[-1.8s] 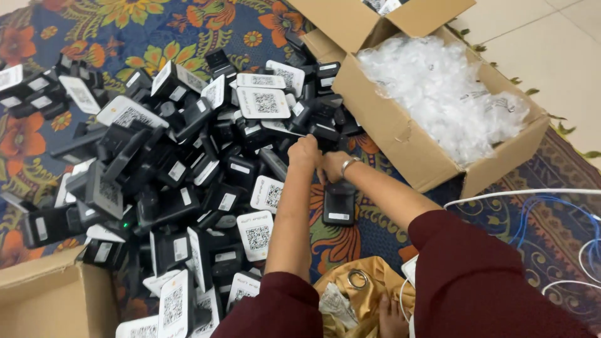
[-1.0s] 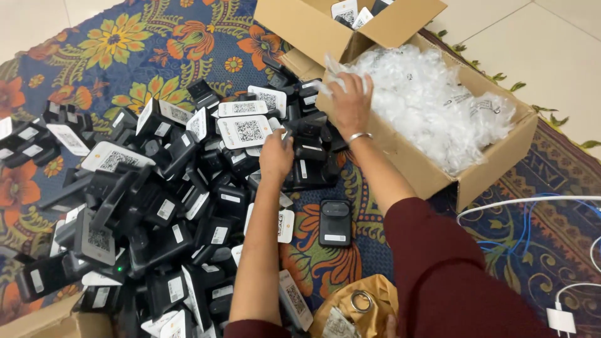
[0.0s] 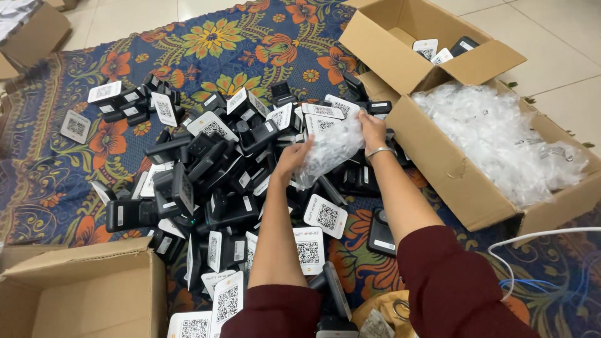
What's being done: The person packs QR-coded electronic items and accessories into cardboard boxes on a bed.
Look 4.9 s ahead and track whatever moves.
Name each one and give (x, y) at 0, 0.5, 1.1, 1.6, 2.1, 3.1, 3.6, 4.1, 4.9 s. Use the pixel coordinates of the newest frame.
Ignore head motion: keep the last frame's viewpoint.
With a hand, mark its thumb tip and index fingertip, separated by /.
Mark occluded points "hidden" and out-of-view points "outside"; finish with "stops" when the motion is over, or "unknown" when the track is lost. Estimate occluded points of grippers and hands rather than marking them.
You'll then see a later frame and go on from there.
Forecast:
clear plastic bag: (331, 148) (336, 138) (332, 131) (330, 127) (318, 126) (335, 125) (349, 148) (355, 141) (246, 109)
black device with white QR code face: (383, 232) (383, 232) (383, 232) (383, 232) (383, 232) (383, 232) (383, 232) (393, 224) (326, 43)
left hand: (305, 135)/(304, 152) (296, 136)/(296, 137) (283, 131)/(293, 143) (302, 130)/(298, 132) (275, 137)/(278, 140) (322, 123)/(319, 112) (351, 143)/(346, 128) (343, 133)/(347, 129) (247, 89)/(239, 67)
right hand: (360, 111)/(354, 117) (365, 107)/(370, 116) (353, 97)/(352, 99) (355, 101)/(348, 99) (348, 89)/(334, 92) (376, 106)/(361, 121) (383, 123)/(368, 133) (367, 236)/(392, 228) (361, 40)/(329, 48)

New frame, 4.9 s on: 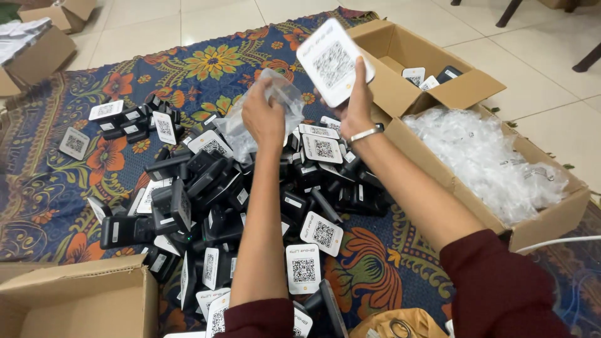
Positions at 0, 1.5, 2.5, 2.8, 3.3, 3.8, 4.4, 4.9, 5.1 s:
clear plastic bag: (265, 115) (297, 148) (360, 215) (364, 214) (360, 213) (365, 222) (364, 231) (352, 213) (315, 185)
black device with white QR code face: (334, 62) (344, 133) (364, 224) (369, 225) (366, 225) (369, 227) (368, 230) (356, 208) (319, 184)
left hand: (267, 98)/(261, 79) (332, 128)/(331, 120) (333, 186)/(331, 185) (336, 196)/(338, 197) (324, 214)/(322, 195) (361, 210)/(357, 209) (377, 224)/(368, 212) (341, 196)/(335, 204) (298, 187)/(300, 190)
right hand: (364, 60)/(337, 66) (325, 128)/(328, 140) (358, 201)/(356, 197) (390, 199)/(375, 203) (394, 208)/(383, 188) (373, 201)/(369, 199) (362, 214)/(365, 213) (362, 178)/(367, 185) (344, 172)/(349, 176)

